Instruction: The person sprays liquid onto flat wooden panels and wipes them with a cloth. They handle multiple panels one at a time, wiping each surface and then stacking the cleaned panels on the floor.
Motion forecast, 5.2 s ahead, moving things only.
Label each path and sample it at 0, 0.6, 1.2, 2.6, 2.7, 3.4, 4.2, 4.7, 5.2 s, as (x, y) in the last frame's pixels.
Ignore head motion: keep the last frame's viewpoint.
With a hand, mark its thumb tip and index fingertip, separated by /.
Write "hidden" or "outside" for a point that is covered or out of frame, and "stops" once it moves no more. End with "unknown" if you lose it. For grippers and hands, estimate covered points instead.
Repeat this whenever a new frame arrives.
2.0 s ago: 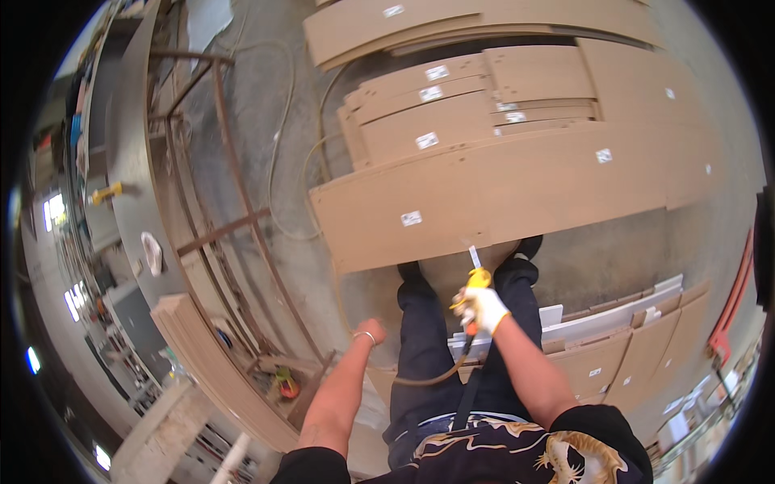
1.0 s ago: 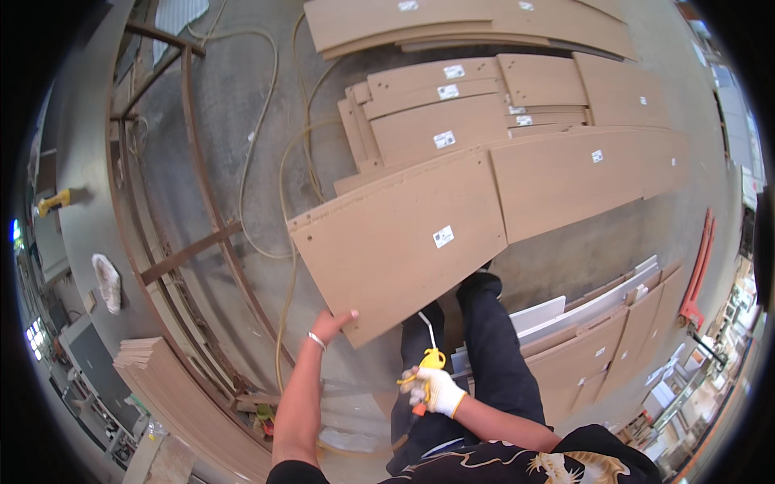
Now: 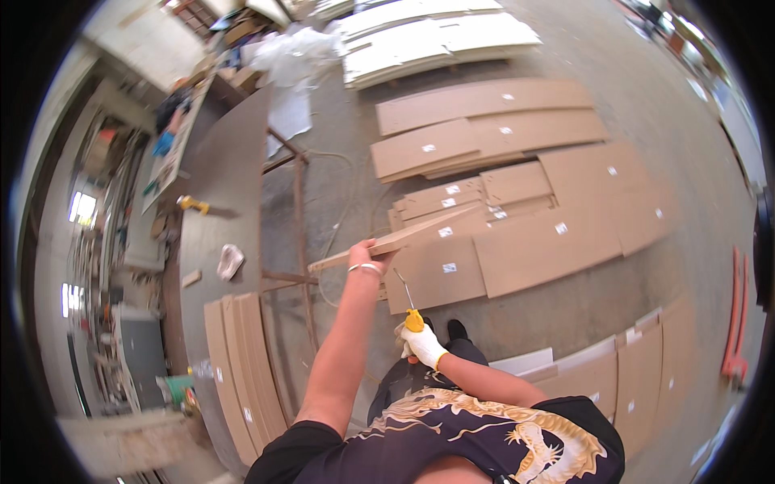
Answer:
yellow air spray gun with hose: (414, 323) (436, 274) (340, 296) (486, 363) (488, 363) (511, 340) (517, 323) (464, 335) (532, 323)
short brown panel with corner holes: (406, 236) (282, 313) (228, 401) (233, 389) (234, 387) (242, 313) stops
long plain brown panel: (551, 246) (551, 246) (551, 246) (551, 246) (551, 246) (551, 246) (543, 246) (549, 226) (484, 250)
left hand: (372, 238)/(376, 240) (285, 371)/(285, 362) (268, 441)/(263, 435) (270, 405)/(252, 389) (268, 404)/(249, 389) (457, 303)/(447, 304) (476, 303)/(473, 305) (499, 256)/(496, 256) (458, 290)/(456, 282)
right hand: (403, 333)/(403, 336) (421, 281)/(415, 283) (336, 312)/(337, 309) (478, 353)/(474, 355) (476, 356)/(472, 358) (500, 339)/(498, 340) (508, 322)/(507, 325) (462, 334)/(458, 339) (523, 303)/(512, 297)

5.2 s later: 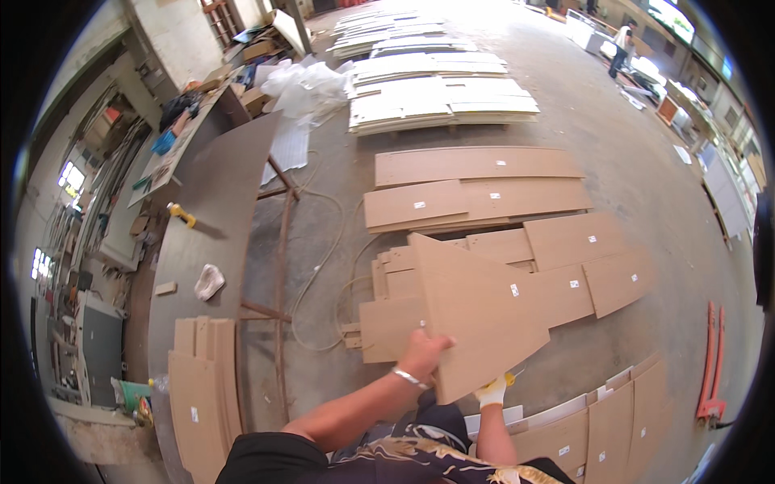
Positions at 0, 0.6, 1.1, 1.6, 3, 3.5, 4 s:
yellow air spray gun with hose: (507, 380) (327, 348) (233, 376) (410, 389) (448, 369) (455, 398) (478, 376)
long plain brown panel: (478, 309) (240, 420) (198, 429) (197, 404) (196, 359) stops
long plain brown panel: (394, 329) (394, 329) (394, 329) (394, 329) (435, 336) (440, 319) (492, 291)
left hand: (449, 344)/(445, 336) outside outside (236, 443)/(217, 436) (365, 354)/(356, 362) (363, 354)/(364, 352) (455, 323)/(451, 317)
right hand: (500, 361)/(489, 355) (312, 355)/(313, 350) (230, 388)/(231, 383) (392, 387)/(393, 389) (438, 376)/(438, 378) (438, 401)/(438, 403) (471, 367)/(465, 365)

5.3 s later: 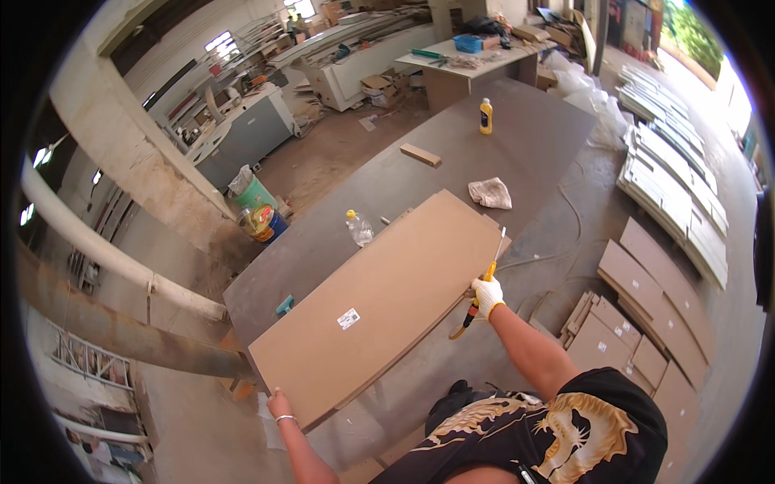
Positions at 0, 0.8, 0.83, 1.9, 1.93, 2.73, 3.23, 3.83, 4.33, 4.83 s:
yellow air spray gun with hose: (488, 276) (565, 469) (565, 473) (624, 476) (627, 475) (638, 464) (629, 457) (608, 462) (606, 453) (600, 462)
long plain brown panel: (375, 302) (343, 262) stops
wide brown panel with drilled holes: (666, 454) (666, 454) (666, 454) (666, 454) (666, 454) (665, 450) (643, 426) (662, 415) (666, 420) (656, 409)
left hand: (278, 387)/(282, 396) (412, 300)/(399, 277) (410, 299)/(397, 278) (618, 444)/(616, 446) (617, 447)/(615, 449) (631, 443)/(623, 442) (602, 411)/(596, 404) (640, 403)/(636, 397) (659, 415)/(657, 406) (648, 396)/(648, 387)
right hand: (472, 282)/(474, 277) (570, 456)/(568, 449) (568, 461)/(566, 455) (628, 468)/(627, 466) (630, 467)/(629, 464) (642, 457)/(641, 454) (630, 451)/(627, 453) (605, 458)/(602, 460) (610, 446)/(605, 444) (601, 454)/(598, 451)

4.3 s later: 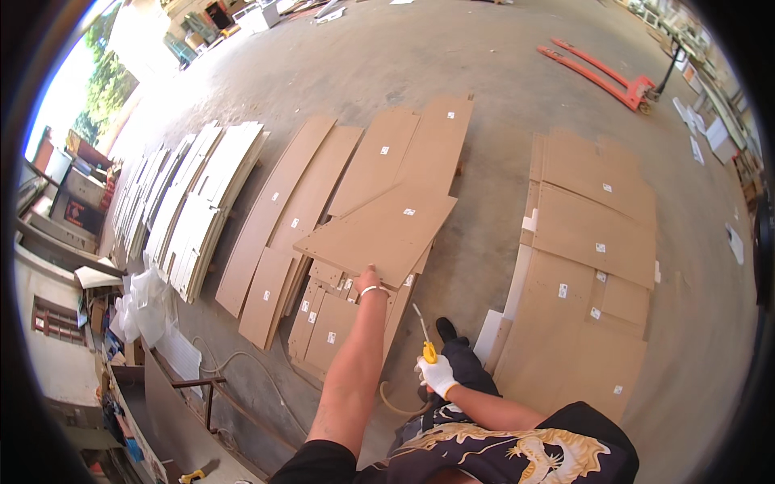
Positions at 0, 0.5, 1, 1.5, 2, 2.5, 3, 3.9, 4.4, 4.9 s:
yellow air spray gun with hose: (429, 355) (451, 315) (451, 286) (343, 309) (286, 481) outside outside (317, 460) (340, 451) (339, 458)
wide brown panel with drilled holes: (381, 230) (367, 272) (333, 307) (327, 459) outside outside outside outside outside outside
left hand: (372, 266)/(364, 268) (348, 320)/(340, 318) (357, 338)/(347, 338) outside outside outside outside outside outside outside
right hand: (419, 357)/(417, 366) (440, 323)/(436, 330) (433, 280)/(419, 288) (332, 323)/(328, 328) outside outside outside (320, 470)/(314, 462) (347, 460)/(340, 454) (348, 469)/(340, 459)

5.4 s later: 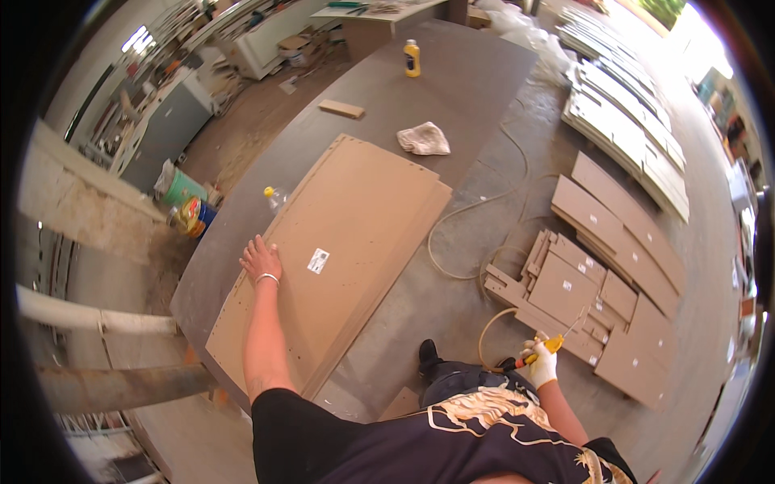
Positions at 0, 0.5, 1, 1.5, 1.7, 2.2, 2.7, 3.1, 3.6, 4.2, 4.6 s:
yellow air spray gun with hose: (550, 346) (590, 398) (573, 445) (594, 438) (618, 411) (603, 410) (611, 398) (607, 401) (607, 403) (622, 345) (545, 244)
wide brown panel with drilled holes: (327, 260) (663, 318) stops
plain brown panel with label: (632, 361) (632, 361) (632, 361) (632, 361) (632, 361) (631, 362) (643, 356) (668, 357) (681, 365) (580, 300) (426, 293)
left hand: (277, 245)/(257, 237) (354, 266)/(334, 247) (548, 329)/(548, 324) (571, 353)/(567, 354) (570, 356)/(570, 358) (583, 368)/(575, 363) (589, 368)/(583, 365) (656, 355)/(653, 350) (688, 361)/(686, 357) (574, 398)/(568, 371) (314, 405)/(331, 413)
right hand: (536, 341)/(540, 332) (589, 385)/(588, 387) (575, 434)/(576, 432) (592, 432)/(590, 430) (616, 408)/(612, 409) (602, 404)/(600, 402) (609, 393)/(606, 394) (608, 393)/(605, 391) (610, 394)/(605, 392) (620, 330)/(617, 324) (526, 243)/(524, 237)

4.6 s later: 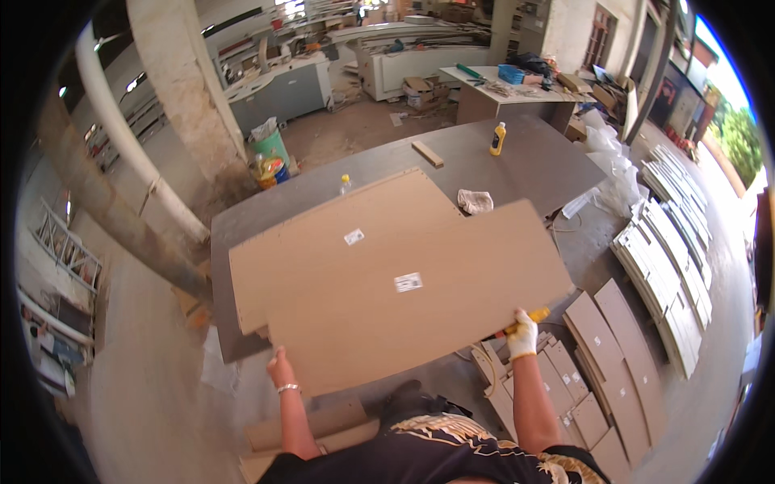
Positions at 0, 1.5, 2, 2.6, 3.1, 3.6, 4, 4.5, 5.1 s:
yellow air spray gun with hose: (533, 317) outside outside outside (524, 483) outside (523, 464) outside (567, 414)
plain brown panel with label: (418, 296) (459, 234) stops
plain brown panel with label: (615, 473) (615, 473) (615, 473) (604, 466) (604, 471) (610, 458) (652, 464) (650, 466) (529, 378)
left hand: (279, 344)/(287, 360) (411, 309)/(399, 304) (557, 443)/(553, 441) (588, 441)/(584, 439) (555, 447)/(550, 448) (544, 422)/(538, 418) (614, 444)/(609, 445) (621, 466)/(618, 462) (405, 385)/(409, 366)
right hand: (517, 309)/(518, 304) (505, 483)/(502, 481) outside (523, 483)/(525, 482) (528, 478)/(529, 475) outside (528, 456)/(526, 455) outside/(535, 483) (561, 400)/(560, 391)

